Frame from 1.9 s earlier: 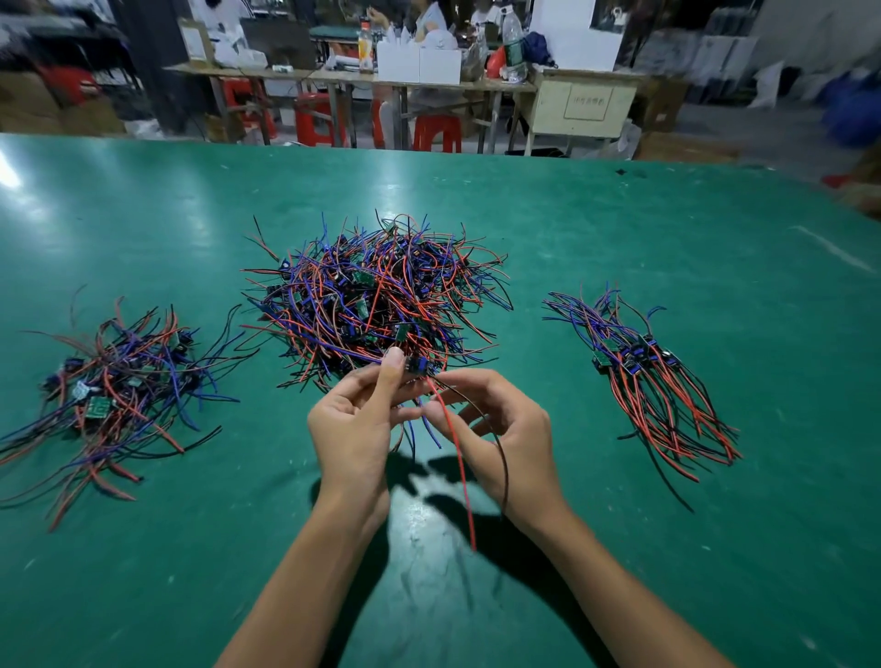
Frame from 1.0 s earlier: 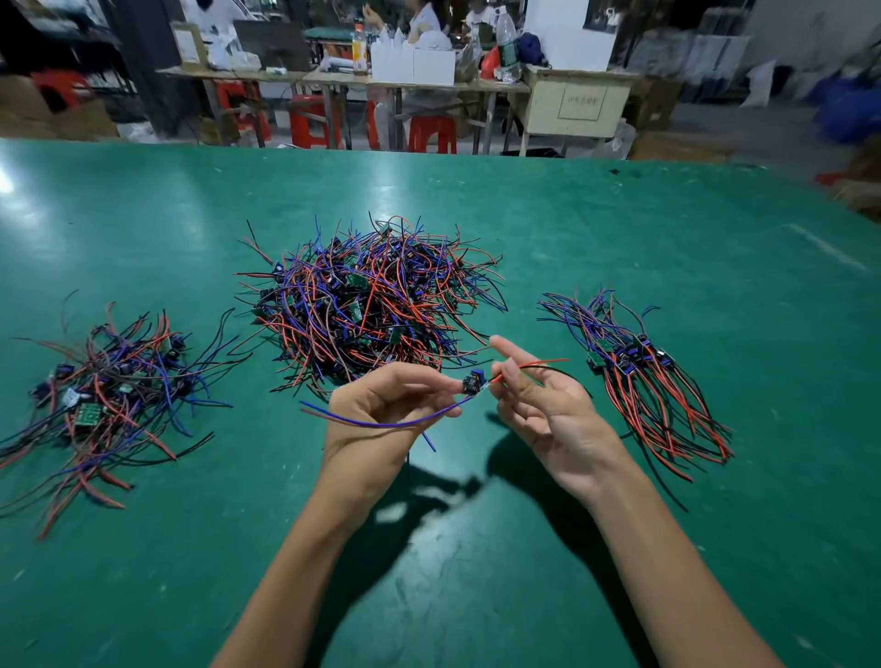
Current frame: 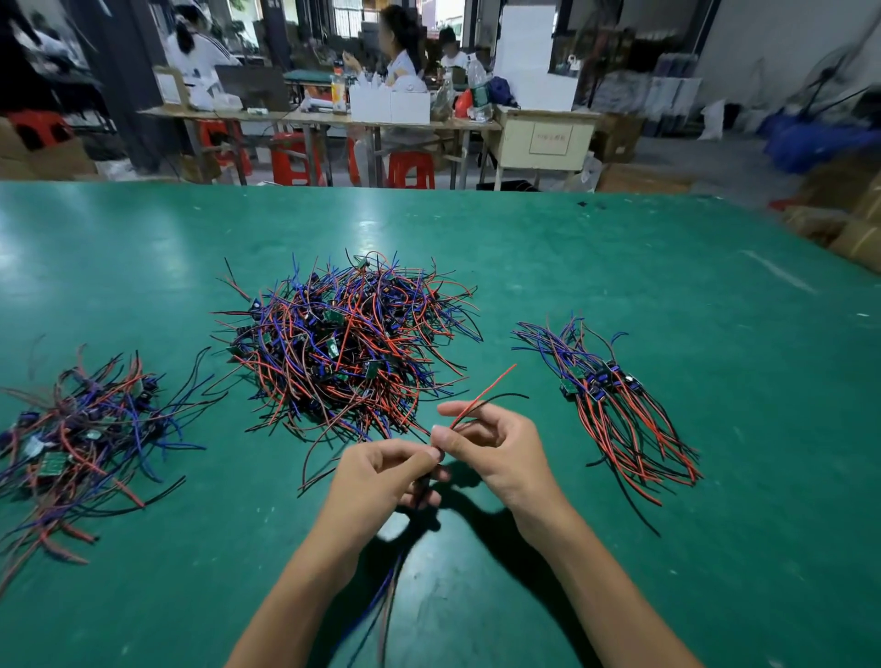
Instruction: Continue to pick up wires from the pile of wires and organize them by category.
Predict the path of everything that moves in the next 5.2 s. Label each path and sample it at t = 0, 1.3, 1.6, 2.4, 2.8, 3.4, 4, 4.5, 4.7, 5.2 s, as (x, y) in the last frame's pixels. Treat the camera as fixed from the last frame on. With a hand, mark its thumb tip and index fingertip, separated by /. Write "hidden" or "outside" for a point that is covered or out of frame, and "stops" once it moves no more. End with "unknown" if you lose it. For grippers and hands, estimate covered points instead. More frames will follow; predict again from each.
small circuit board with colored wires: hidden hidden hidden (390, 426) (409, 405) (430, 402) (443, 423) (423, 441) stops
left hand: (434, 454)/(444, 464) (98, 400)/(75, 412) (286, 370)/(277, 382) (354, 382)/(358, 379) (437, 394)/(420, 360) (421, 413)/(422, 368) (421, 440)/(427, 427) (443, 432)/(451, 436) (437, 428)/(445, 432) (444, 421)/(451, 433)
right hand: (432, 432)/(439, 414) (427, 436)/(421, 422) (419, 441)/(421, 427) (428, 441)/(421, 437) (426, 406)/(417, 398) (472, 388)/(465, 386) (472, 397)/(466, 383) (463, 403)/(457, 404) (463, 399)/(455, 410) (462, 400)/(461, 418)

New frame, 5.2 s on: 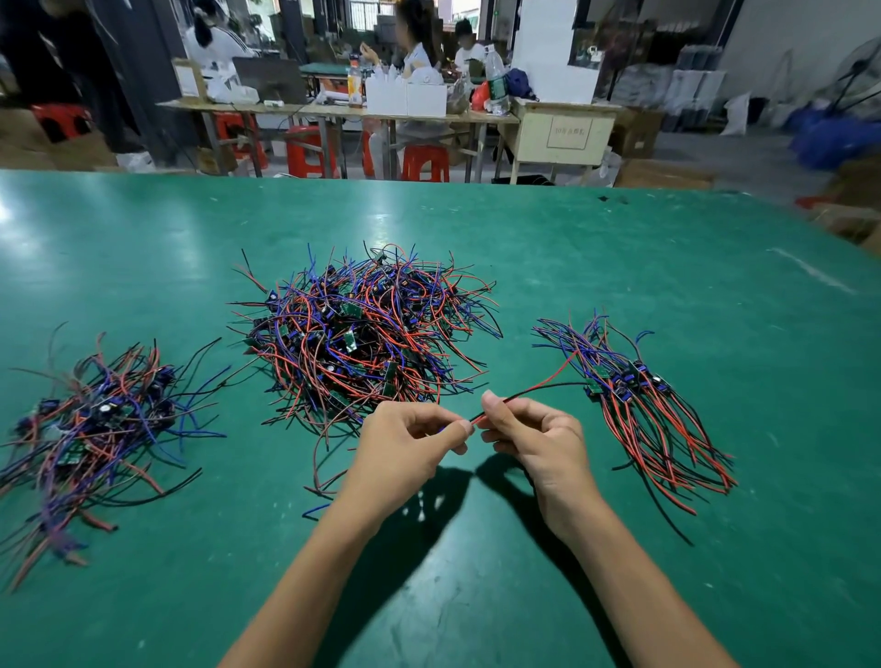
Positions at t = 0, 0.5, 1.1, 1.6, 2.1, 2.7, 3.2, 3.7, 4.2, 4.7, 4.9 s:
small circuit board with colored wires: (443, 435) (446, 434) (456, 443) (466, 443) (423, 371) (459, 388) (459, 417) (457, 423) (480, 444) (483, 417) (502, 406)
left hand: (466, 420)/(473, 432) (468, 420)/(481, 437) (490, 442)/(483, 461) (487, 414)/(506, 423) (415, 349)/(441, 344) (472, 389)/(454, 384) (486, 418)/(451, 412) (487, 418)/(445, 396) (500, 446)/(469, 410) (487, 411)/(469, 404) (450, 384)/(473, 388)
right hand: (486, 398)/(483, 417) (476, 411)/(442, 413) (561, 393)/(557, 390) (585, 355)/(528, 367) (423, 449)/(443, 407) (504, 375)/(475, 385) (488, 383)/(467, 384) (484, 396)/(452, 401) (560, 386)/(546, 379) (492, 381)/(462, 395) (529, 375)/(493, 388)

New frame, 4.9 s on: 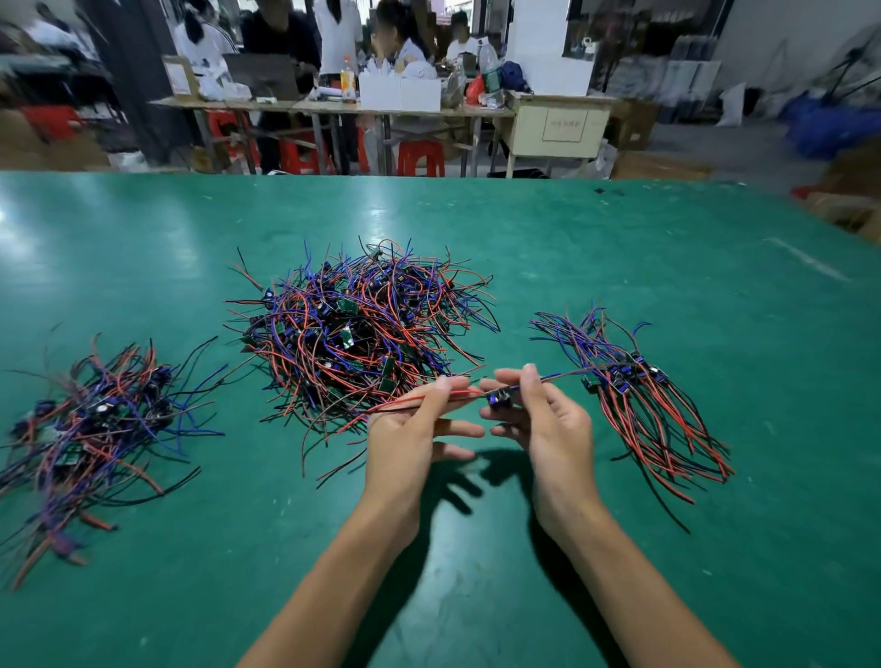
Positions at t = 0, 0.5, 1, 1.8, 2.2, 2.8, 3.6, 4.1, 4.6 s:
small circuit board with colored wires: (500, 398) (473, 382) (471, 380) (629, 374) hidden hidden hidden hidden hidden
small circuit board with colored wires: hidden hidden hidden hidden hidden (438, 374) (435, 343) hidden hidden
left hand: (447, 378)/(470, 381) (397, 356)/(416, 367) (398, 351)/(423, 377) (409, 391)/(406, 395) (394, 402)/(398, 400) (427, 396)/(416, 350) (418, 359)/(429, 366) (231, 361)/(224, 348) (341, 379)/(356, 354)
right hand: (526, 367)/(490, 381) (532, 361)/(516, 365) (536, 358)/(528, 377) (574, 336)/(603, 338) (443, 384)/(452, 384) (510, 348)/(503, 355) (550, 324)/(541, 327) (417, 406)/(410, 379) (414, 397)/(406, 386)

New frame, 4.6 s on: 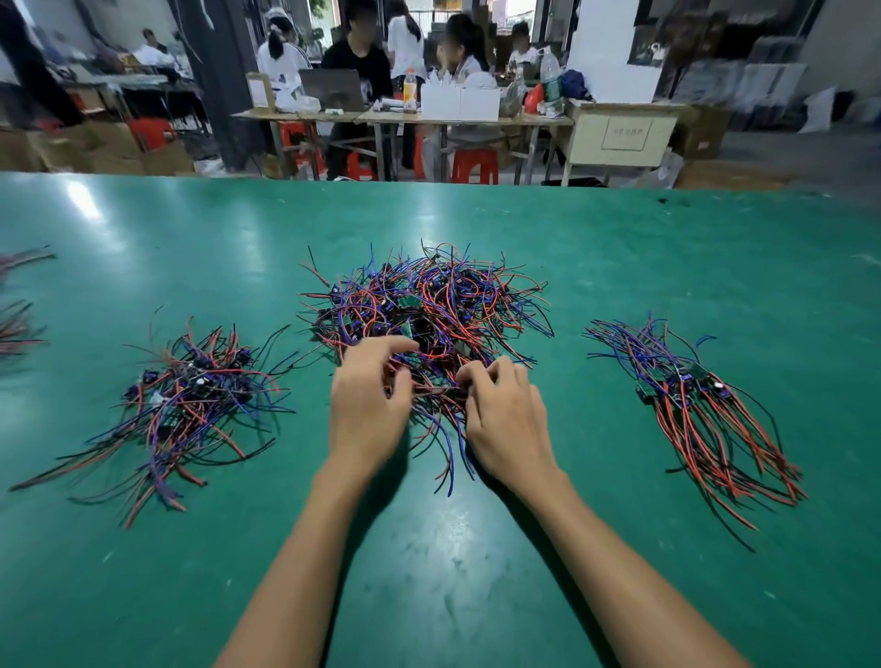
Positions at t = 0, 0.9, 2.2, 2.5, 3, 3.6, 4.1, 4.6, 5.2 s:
small circuit board with colored wires: hidden hidden hidden (461, 395) (450, 407) (481, 373) (266, 340) hidden hidden
left hand: (404, 370)/(419, 348) (464, 357)/(466, 353) (382, 358)/(397, 348) (457, 408)/(472, 366) (452, 414)/(471, 379) (488, 407)/(477, 349) (301, 303)/(292, 296) (322, 353)/(320, 332) (462, 365)/(479, 367)
right hand: (470, 393)/(462, 382) (505, 358)/(492, 382) (488, 411)/(493, 415) (510, 396)/(515, 396) (473, 418)/(482, 422) (513, 380)/(516, 376) (501, 384)/(494, 369) (487, 400)/(488, 400) (563, 344)/(562, 348)

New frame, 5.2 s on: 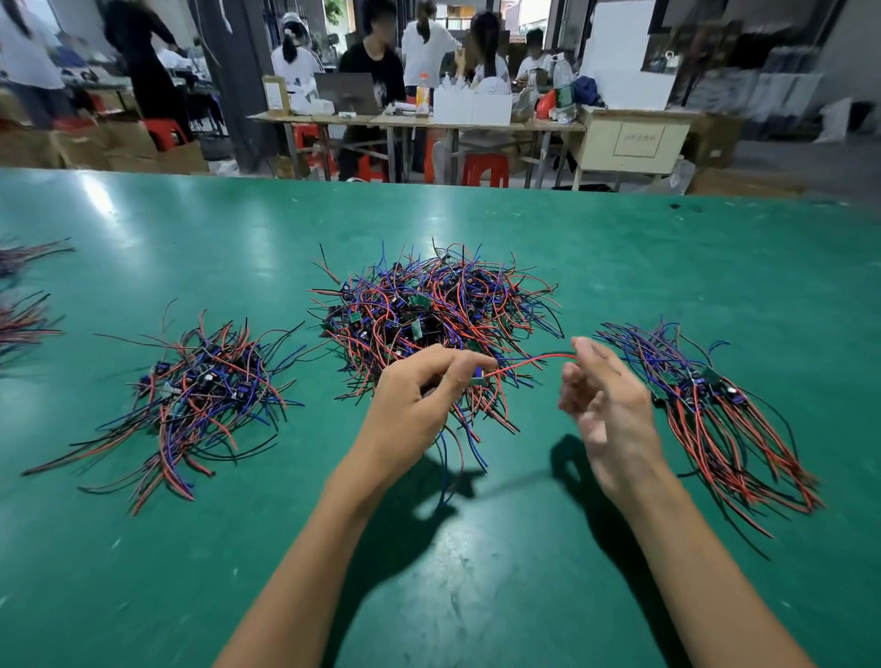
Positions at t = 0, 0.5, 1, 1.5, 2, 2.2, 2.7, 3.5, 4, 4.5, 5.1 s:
small circuit board with colored wires: (476, 376) (499, 387) (491, 412) (492, 414) (490, 426) (487, 422) (508, 464) (456, 370) (522, 383) (534, 387) (509, 439)
left hand: (473, 361)/(490, 363) (504, 379)/(496, 353) (505, 412)/(513, 402) (499, 385)/(523, 404) (505, 400)/(521, 413) (503, 403)/(517, 410) (530, 444)/(534, 461) (448, 355)/(452, 361) (509, 388)/(507, 372) (470, 355)/(481, 337) (514, 428)/(535, 430)
right hand: (575, 343)/(574, 347) (533, 361)/(517, 359) (531, 368)/(530, 353) (519, 370)/(496, 379) (512, 375)/(487, 387) (504, 383)/(473, 390) (575, 372)/(546, 372) (466, 402)/(475, 370) (541, 360)/(523, 372) (557, 362)/(544, 360) (524, 373)/(499, 376)

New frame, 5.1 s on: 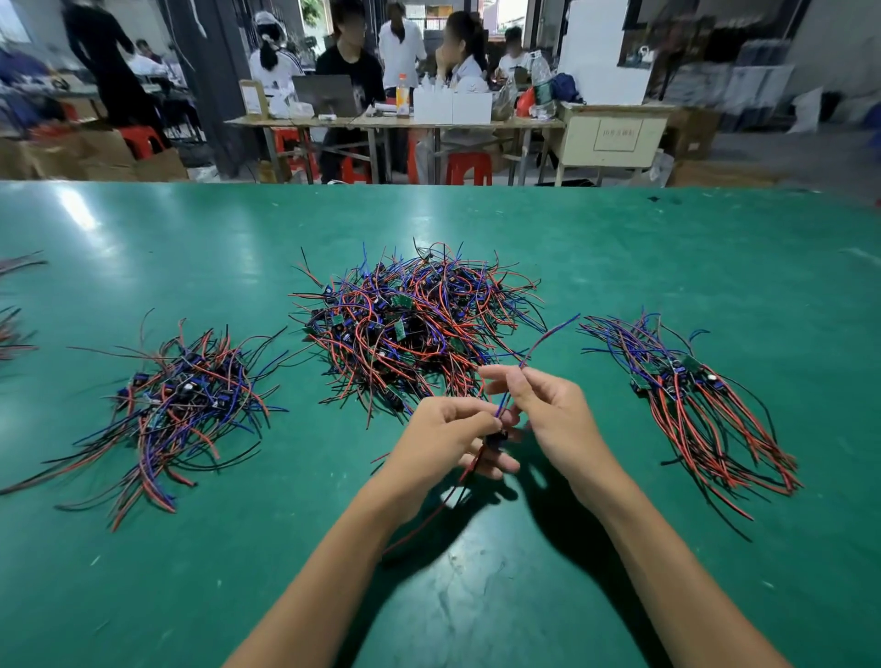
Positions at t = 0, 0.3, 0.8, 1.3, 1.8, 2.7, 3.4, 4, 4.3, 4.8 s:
small circuit board with colored wires: (494, 435) (494, 435) (493, 458) (494, 438) (495, 431) (548, 391) (678, 344) (611, 345) (608, 359) hidden
left hand: (498, 424)/(519, 425) (501, 406)/(518, 418) (513, 439)/(525, 460) (506, 407)/(523, 414) (497, 402)/(506, 408) (463, 416)/(466, 428) (440, 381)/(441, 394) (446, 395)/(447, 405) (448, 394)/(450, 401) (453, 417)/(458, 393)
right hand: (507, 368)/(482, 372) (497, 385)/(465, 392) (525, 382)/(506, 387) (641, 355)/(620, 337) (513, 367)/(495, 377) (587, 354)/(575, 359) (679, 274)/(658, 282) (616, 300)/(595, 285) (602, 306)/(578, 296) (605, 329)/(638, 306)

